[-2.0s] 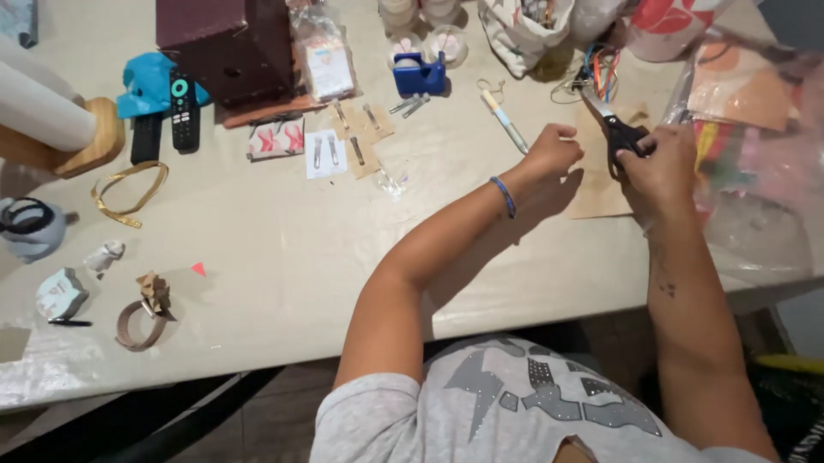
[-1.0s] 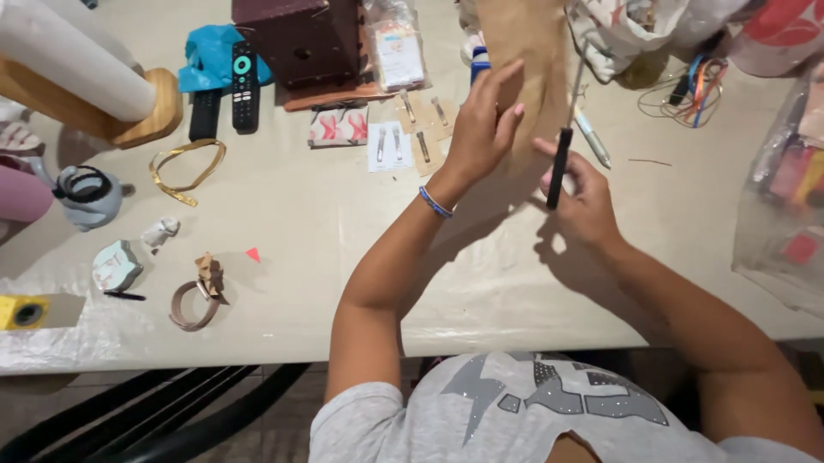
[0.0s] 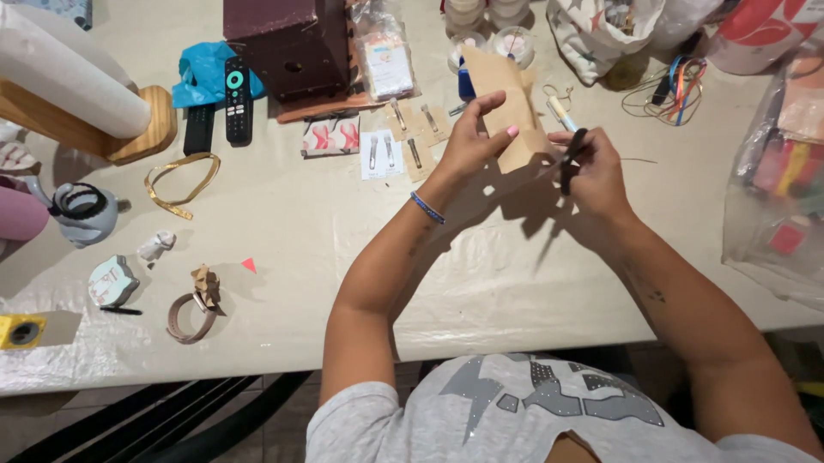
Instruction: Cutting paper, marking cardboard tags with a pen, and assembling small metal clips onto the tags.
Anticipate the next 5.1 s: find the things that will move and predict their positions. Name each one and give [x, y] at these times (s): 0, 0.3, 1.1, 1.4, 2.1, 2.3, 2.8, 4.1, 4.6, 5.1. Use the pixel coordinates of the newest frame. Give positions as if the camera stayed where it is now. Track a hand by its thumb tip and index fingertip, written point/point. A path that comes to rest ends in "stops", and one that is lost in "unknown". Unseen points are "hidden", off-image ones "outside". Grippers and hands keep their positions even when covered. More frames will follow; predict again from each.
black-handled scissors: [566, 163] [608, 132] [657, 111] [663, 112] [706, 101] [708, 98] [714, 93] [710, 93] [565, 162] [572, 154]
brown kraft paper sheet: [512, 109] [540, 123] [556, 112] [569, 128] [558, 91] [553, 88] [551, 88] [533, 80] [508, 69] [514, 84]
left hand: [516, 128]/[498, 93] [522, 136]/[507, 92] [531, 141]/[523, 96] [535, 140]/[527, 97] [501, 113]/[495, 76] [494, 108]/[488, 70] [488, 106]/[484, 70] [477, 97]/[472, 69] [438, 77]/[427, 46] [453, 86]/[446, 54]
right hand: [540, 177]/[562, 156] [554, 151]/[573, 127] [596, 131]/[622, 122] [594, 132]/[592, 108] [634, 120]/[669, 94] [635, 120]/[665, 104] [639, 119]/[667, 101] [648, 104]/[641, 123] [568, 190]/[555, 233] [558, 176]/[557, 213]

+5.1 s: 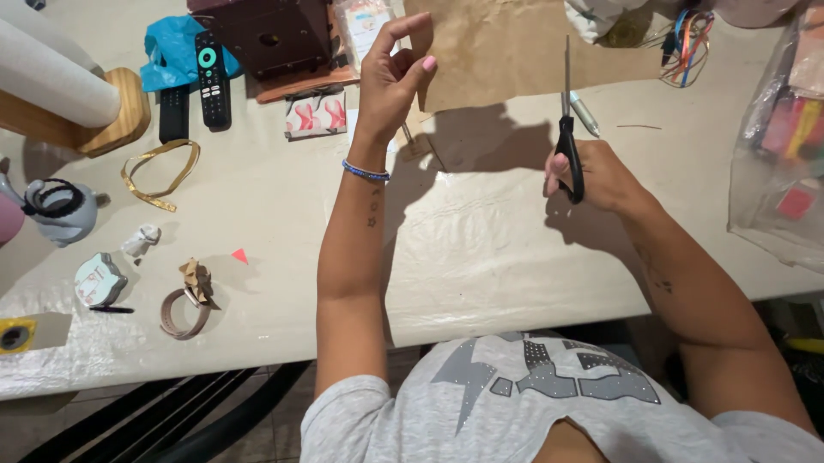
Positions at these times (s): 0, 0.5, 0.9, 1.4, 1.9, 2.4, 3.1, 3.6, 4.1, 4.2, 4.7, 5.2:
black-handled scissors: [566, 126] [571, 120] [570, 118] [580, 117] [569, 123] [568, 128] [555, 136] [560, 128] [579, 133] [579, 132] [577, 128] [587, 126]
brown kraft paper sheet: [502, 51] [504, 50] [503, 49] [511, 55] [539, 83] [575, 76] [485, 44] [501, 57] [517, 66] [517, 65] [514, 65] [528, 74]
left hand: [436, 57]/[426, 20] [435, 57]/[428, 20] [438, 55]/[428, 18] [452, 64]/[446, 25] [532, 154]/[527, 85] [532, 114]/[568, 140] [507, 82]/[498, 93] [517, 93]/[506, 100] [537, 106]/[513, 98] [533, 109]/[517, 108] [533, 105]/[516, 106] [546, 101]/[526, 110]
right hand: [551, 151]/[551, 189] [549, 148]/[556, 180] [549, 148]/[556, 181] [567, 146]/[559, 188] [557, 155]/[547, 192] [543, 161]/[539, 193] [553, 172]/[529, 199] [533, 152]/[529, 187] [544, 140]/[538, 172] [544, 141]/[538, 173] [542, 140]/[543, 177] [554, 141]/[555, 175]

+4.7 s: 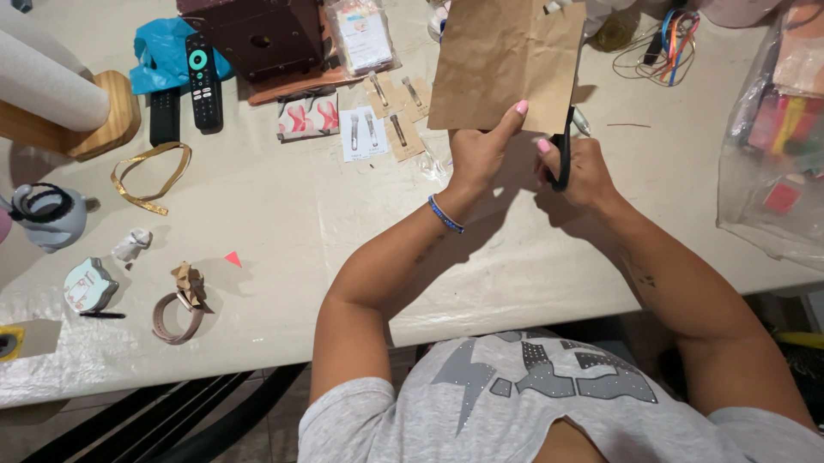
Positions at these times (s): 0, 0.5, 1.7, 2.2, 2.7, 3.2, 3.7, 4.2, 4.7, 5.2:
black-handled scissors: [568, 129] [578, 126] [669, 92] [581, 125] [535, 150] [541, 146] [540, 144] [543, 140] [558, 134] [559, 130]
brown kraft paper sheet: [505, 67] [518, 75] [544, 71] [478, 53] [498, 63] [509, 66] [510, 69] [515, 71] [531, 81] [530, 84]
left hand: [524, 106]/[507, 107] [537, 102]/[518, 111] [551, 120]/[534, 115] [496, 85]/[499, 101] [511, 97]/[516, 116] [521, 106]/[521, 113] [522, 107]/[523, 118] [525, 111]/[523, 128] [547, 144]/[546, 164] [551, 144]/[552, 155]
right hand: [534, 140]/[536, 177] [546, 141]/[547, 175] [576, 118]/[590, 125] [567, 156]/[537, 189] [520, 182]/[509, 202] [529, 184]/[518, 214] [523, 178]/[521, 214] [525, 175]/[524, 212] [535, 163]/[519, 206] [532, 165]/[524, 205]

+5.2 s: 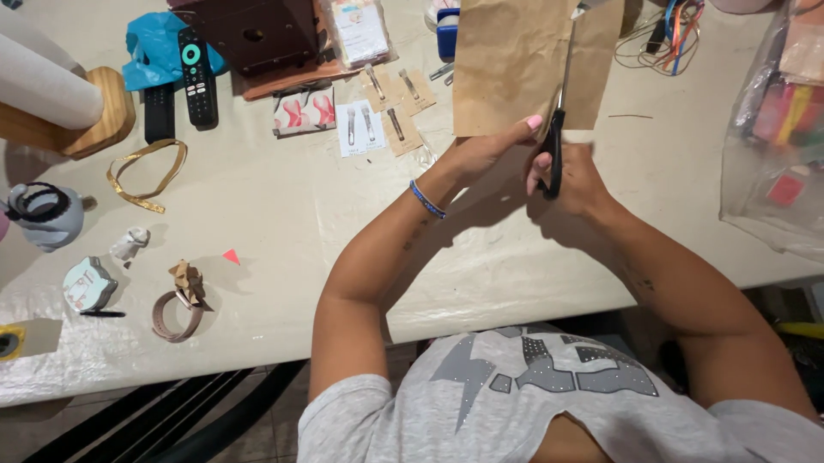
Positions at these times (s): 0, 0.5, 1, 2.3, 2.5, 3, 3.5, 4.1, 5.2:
black-handled scissors: [559, 114] [562, 109] [690, 84] [537, 136] [529, 134] [529, 129] [657, 73] [647, 109] [647, 109]
brown kraft paper sheet: [528, 64] [503, 63] [535, 75] [542, 99] [542, 99] [542, 99] [542, 99] [542, 99] [684, 80]
small brown paper tag: hidden hidden hidden [473, 71] [482, 75] [483, 75] [465, 56] [483, 149] [503, 120]
left hand: [550, 128]/[551, 140] [564, 117]/[551, 139] [523, 140]/[503, 154] [491, 73]/[495, 61] [504, 78]/[512, 73] [502, 79]/[516, 67] [467, 66]/[461, 56] [473, 139]/[472, 141] [496, 134]/[486, 127]
right hand: [530, 150]/[523, 191] [529, 146]/[527, 198] [584, 97]/[607, 74] [538, 174]/[515, 207] [531, 166]/[517, 212] [513, 162]/[513, 202] [618, 98]/[637, 110] [608, 68]/[632, 67] [724, 57]/[728, 66]

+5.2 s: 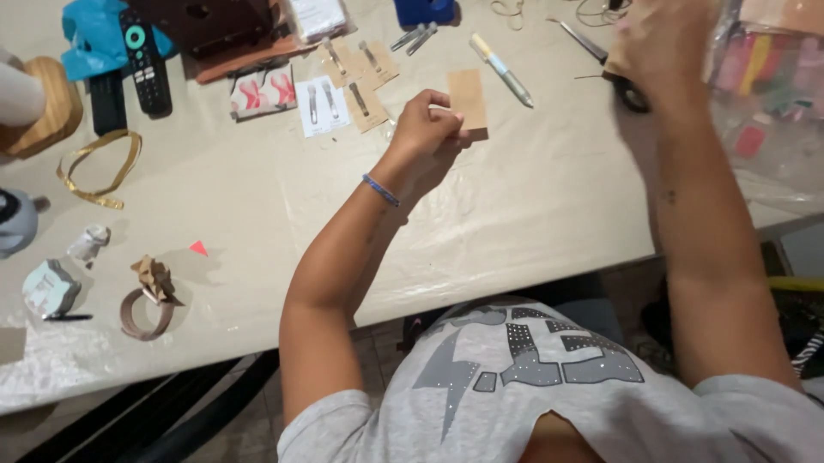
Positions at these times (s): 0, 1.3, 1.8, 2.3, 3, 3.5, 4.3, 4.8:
pastel blue and yellow pen: [501, 69] [481, 37] [497, 42] [533, 16] [541, 23] [539, 31] [523, 41] [511, 44]
small metal hair clip: [406, 39] [406, 39] [406, 39] [454, 27] [483, 46] [479, 44] [487, 43] [483, 57]
small metal hair clip: [421, 40] [421, 40] [421, 40] hidden hidden hidden [442, 36] [447, 56]
left hand: [462, 114]/[452, 107] [459, 162]/[455, 141] [388, 66]/[391, 48] [432, 35]/[429, 30] [457, 52]/[449, 61] [461, 58]/[445, 40] [420, 50]/[420, 44] [427, 64]/[426, 62]
right hand: [686, 20]/[691, 30] [473, 95]/[481, 88] [477, 82]/[485, 83] [500, 30]/[497, 21] [511, 24]/[512, 35] [502, 28]/[506, 28] [507, 34]/[511, 34] [498, 39]/[501, 43]

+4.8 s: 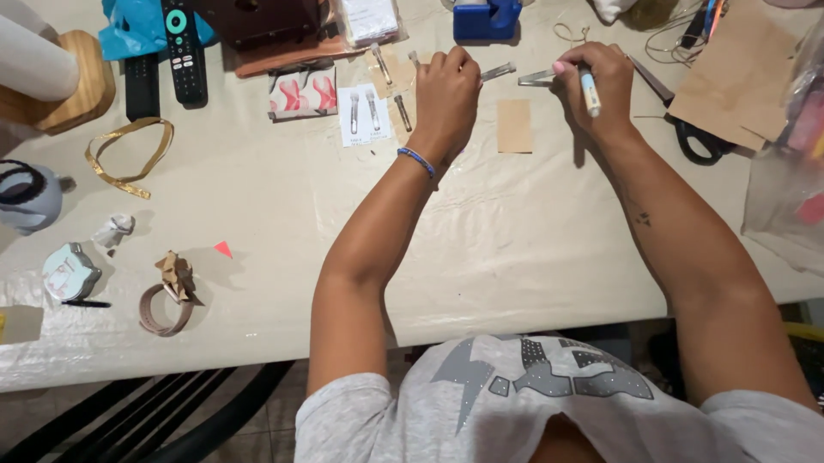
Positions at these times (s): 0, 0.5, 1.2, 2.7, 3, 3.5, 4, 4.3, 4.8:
pastel blue and yellow pen: [588, 90] [596, 87] [600, 91] [559, 104] [557, 108] [563, 104] stops
left hand: [474, 78]/[473, 75] [474, 76]/[467, 73] [481, 65]/[479, 75] [490, 176]/[508, 156] [495, 184]/[509, 157] stops
right hand: [556, 62]/[558, 65] [561, 56]/[564, 63] [567, 53]/[570, 58] [504, 138]/[522, 137] [507, 139]/[520, 137] [514, 134]/[524, 134] [511, 137]/[524, 135] [514, 135]/[525, 135] [520, 137]/[527, 135]

